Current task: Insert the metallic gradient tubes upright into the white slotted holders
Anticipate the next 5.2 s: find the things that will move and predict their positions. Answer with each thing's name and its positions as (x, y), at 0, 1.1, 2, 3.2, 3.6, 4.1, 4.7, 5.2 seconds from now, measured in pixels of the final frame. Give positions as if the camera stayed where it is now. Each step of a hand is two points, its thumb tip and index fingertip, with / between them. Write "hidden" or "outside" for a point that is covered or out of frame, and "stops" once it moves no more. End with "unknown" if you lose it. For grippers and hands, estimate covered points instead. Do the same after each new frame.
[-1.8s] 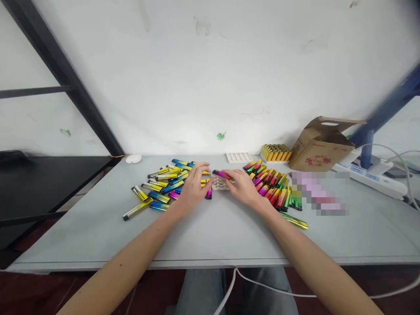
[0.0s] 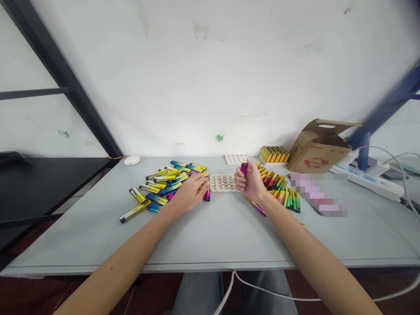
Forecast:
magenta-gold gradient tube: (244, 171) (235, 173) (201, 167) (208, 177) (212, 178) (209, 170) (209, 170) (212, 172)
left hand: (208, 183)/(211, 188) (210, 184)/(213, 183) (207, 164)/(208, 163) (208, 167)/(209, 177) (208, 166)/(215, 176) (212, 166)/(214, 166) (216, 172)/(216, 170) (213, 173)/(210, 178)
right hand: (244, 159)/(245, 176) (239, 162)/(229, 170) (239, 161)/(233, 168) (235, 165)/(231, 171) (236, 165)/(230, 171) (228, 176)/(224, 176) (225, 189)/(220, 182) (225, 189)/(220, 182)

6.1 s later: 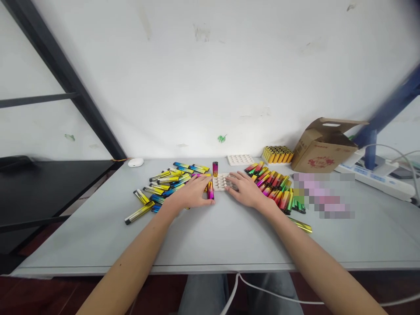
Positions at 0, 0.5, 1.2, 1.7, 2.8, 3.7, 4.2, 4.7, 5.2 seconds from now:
magenta-gold gradient tube: (211, 190) (214, 175) (215, 178) (201, 176) (205, 177) (210, 178) (219, 180) (224, 173) (225, 167)
left hand: (215, 203)/(215, 179) (213, 168)/(219, 169) (222, 175)/(226, 173) (198, 156)/(206, 169) (208, 172)/(209, 175) (209, 170)/(218, 173) (223, 176)/(226, 180) (227, 183)/(224, 177) (202, 175)/(203, 174)
right hand: (227, 187)/(225, 179) (227, 183)/(224, 170) (224, 183)/(214, 181) (234, 172)/(227, 175) (231, 175)/(225, 179) (235, 172)/(229, 171) (252, 158)/(228, 166) (228, 171)/(227, 172) (230, 165)/(229, 161)

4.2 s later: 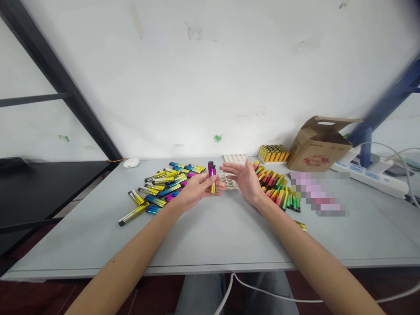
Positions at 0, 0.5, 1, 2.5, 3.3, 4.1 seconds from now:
magenta-gold gradient tube: (213, 179) (219, 172) (221, 167) (217, 168) stops
left hand: (218, 175)/(221, 180) (222, 182)/(219, 177) (197, 174)/(199, 174) (196, 179)/(198, 175) (208, 169)/(205, 159) (195, 160)/(203, 167)
right hand: (247, 157)/(223, 166) (223, 170)/(223, 171) (225, 164)/(225, 161) (221, 173)/(221, 162) (211, 183)/(207, 184) (224, 168)/(221, 173)

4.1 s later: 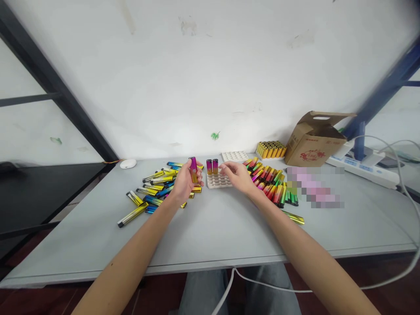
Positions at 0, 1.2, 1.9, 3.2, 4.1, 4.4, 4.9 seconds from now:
magenta-gold gradient tube: (194, 170) (205, 181) (205, 181) (220, 166) stops
magenta-gold gradient tube: hidden (184, 183) (184, 183) (184, 183) (184, 183) (184, 183) (193, 185)
left hand: (193, 159)/(201, 165) (205, 173)/(208, 178) (206, 173)/(208, 179) (219, 179)/(217, 177) (188, 163)/(201, 167) (192, 166)/(196, 165) (197, 183)/(193, 187)
right hand: (222, 165)/(219, 171) (227, 160)/(223, 166) (225, 162)/(221, 169) (226, 160)/(222, 161) (224, 163)/(225, 169) (224, 164)/(227, 171) (223, 170)/(223, 165)

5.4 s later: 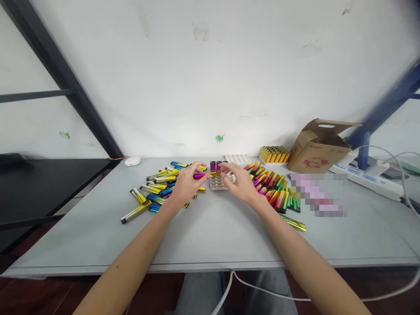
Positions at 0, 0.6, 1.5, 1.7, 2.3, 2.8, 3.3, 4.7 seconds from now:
magenta-gold gradient tube: (201, 176) (206, 172) (203, 177) (204, 178) (206, 179) (208, 180) (213, 184) (237, 164)
left hand: (210, 174)/(207, 168) (209, 165)/(216, 169) (200, 165)/(204, 175) (203, 169)/(206, 177) (206, 172)/(208, 178) (208, 174)/(209, 180) (212, 177)/(218, 182) (224, 195)/(227, 180)
right hand: (224, 174)/(218, 167) (213, 179)/(213, 181) (244, 163)/(239, 162) (245, 162)/(239, 162) (246, 163)/(239, 162) (247, 161)/(239, 162) (247, 160)/(237, 161) (238, 162)/(238, 162)

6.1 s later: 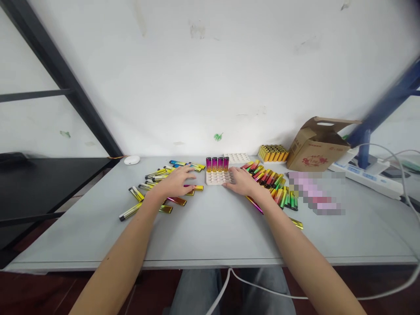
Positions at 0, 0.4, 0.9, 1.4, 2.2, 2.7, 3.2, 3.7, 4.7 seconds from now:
magenta-gold gradient tube: (193, 187) (198, 176) (206, 175) (228, 169) (240, 168) (239, 168) (235, 170) (231, 174) (229, 173)
left hand: (195, 187)/(196, 183) (199, 177)/(200, 178) (216, 177)/(209, 162) (199, 168)/(204, 168) (202, 171)/(204, 183) (204, 173)/(206, 185) stops
right hand: (224, 183)/(228, 175) (225, 183)/(228, 177) (214, 185)/(208, 167) (222, 166)/(221, 167) (244, 152)/(244, 171) (240, 158)/(243, 170) (235, 162)/(238, 172) (232, 162)/(233, 176) (231, 160)/(228, 173)

